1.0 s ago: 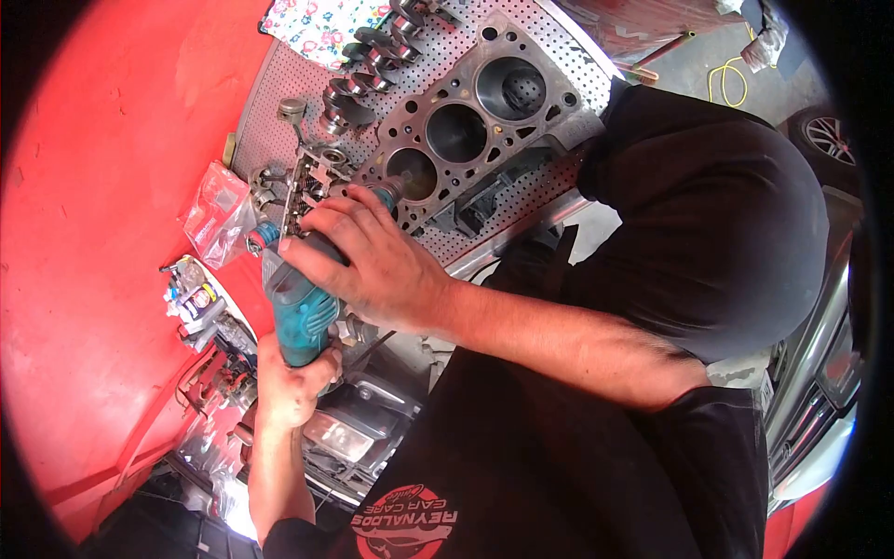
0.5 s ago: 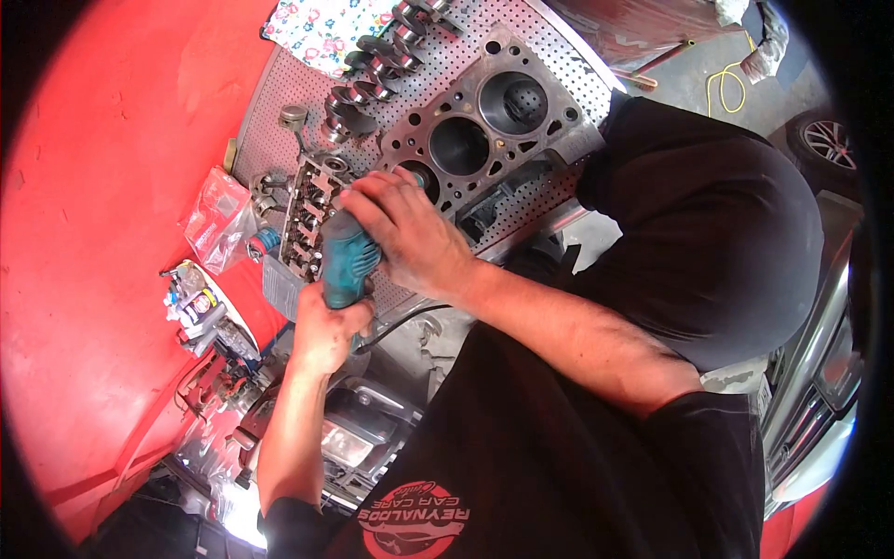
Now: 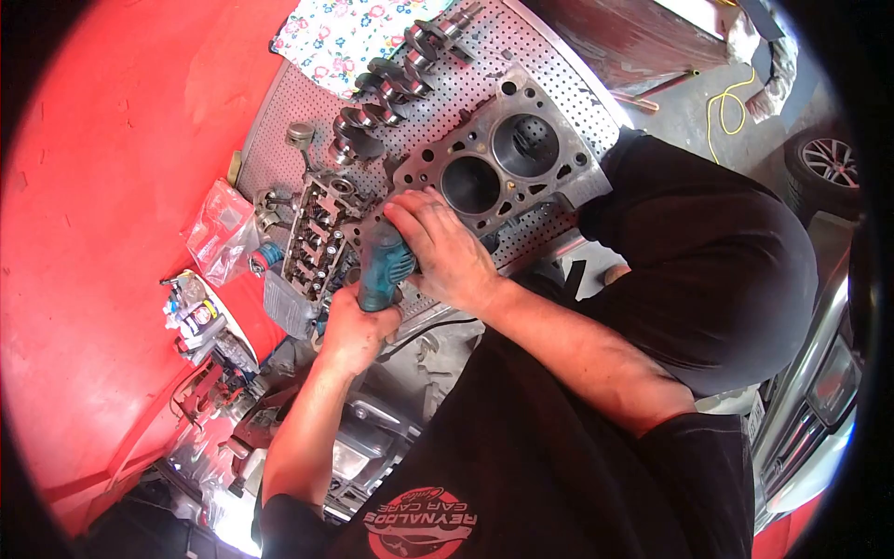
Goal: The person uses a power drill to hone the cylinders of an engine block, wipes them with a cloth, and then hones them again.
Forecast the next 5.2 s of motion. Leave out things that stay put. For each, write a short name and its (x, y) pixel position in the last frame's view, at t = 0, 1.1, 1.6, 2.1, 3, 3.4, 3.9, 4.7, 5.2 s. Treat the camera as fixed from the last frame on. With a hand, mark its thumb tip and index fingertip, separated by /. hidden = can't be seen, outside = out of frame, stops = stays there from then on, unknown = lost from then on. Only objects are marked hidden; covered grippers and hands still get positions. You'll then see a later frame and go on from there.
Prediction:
teal power drill with honing attachment: (387, 253) (329, 343) (314, 360) (330, 319) (315, 346) (335, 312) (338, 303) (379, 259) (383, 253)
left hand: (393, 313)/(396, 304) (350, 400)/(349, 380) (337, 418)/(333, 395) (348, 378)/(351, 364) (333, 402)/(334, 376) (346, 373)/(350, 353) (352, 363)/(356, 342) (390, 314)/(391, 309) (393, 311)/(394, 304)
right hand: (409, 269)/(387, 207) (346, 337)/(310, 315) (326, 357)/(290, 338) (350, 318)/(316, 288) (328, 339)/(297, 311) (348, 312)/(320, 278) (355, 298)/(330, 263) (404, 262)/(386, 211) (408, 272)/(393, 203)

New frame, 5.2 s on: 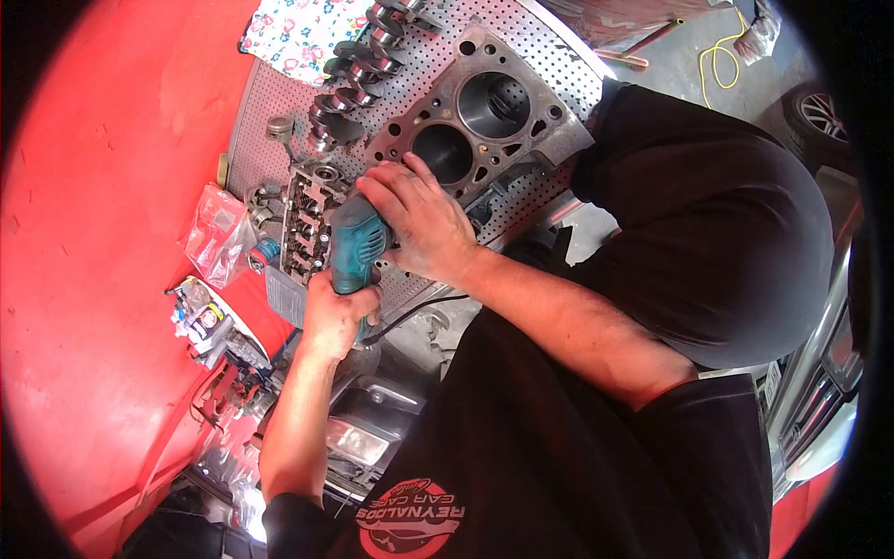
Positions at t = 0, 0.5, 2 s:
teal power drill with honing attachment: (359, 235) (324, 285) (344, 254)
left hand: (375, 293)/(376, 285) (349, 346)/(350, 323) (365, 313)/(368, 298)
right hand: (389, 252)/(360, 182) (351, 280)/(315, 238) (373, 256)/(343, 203)

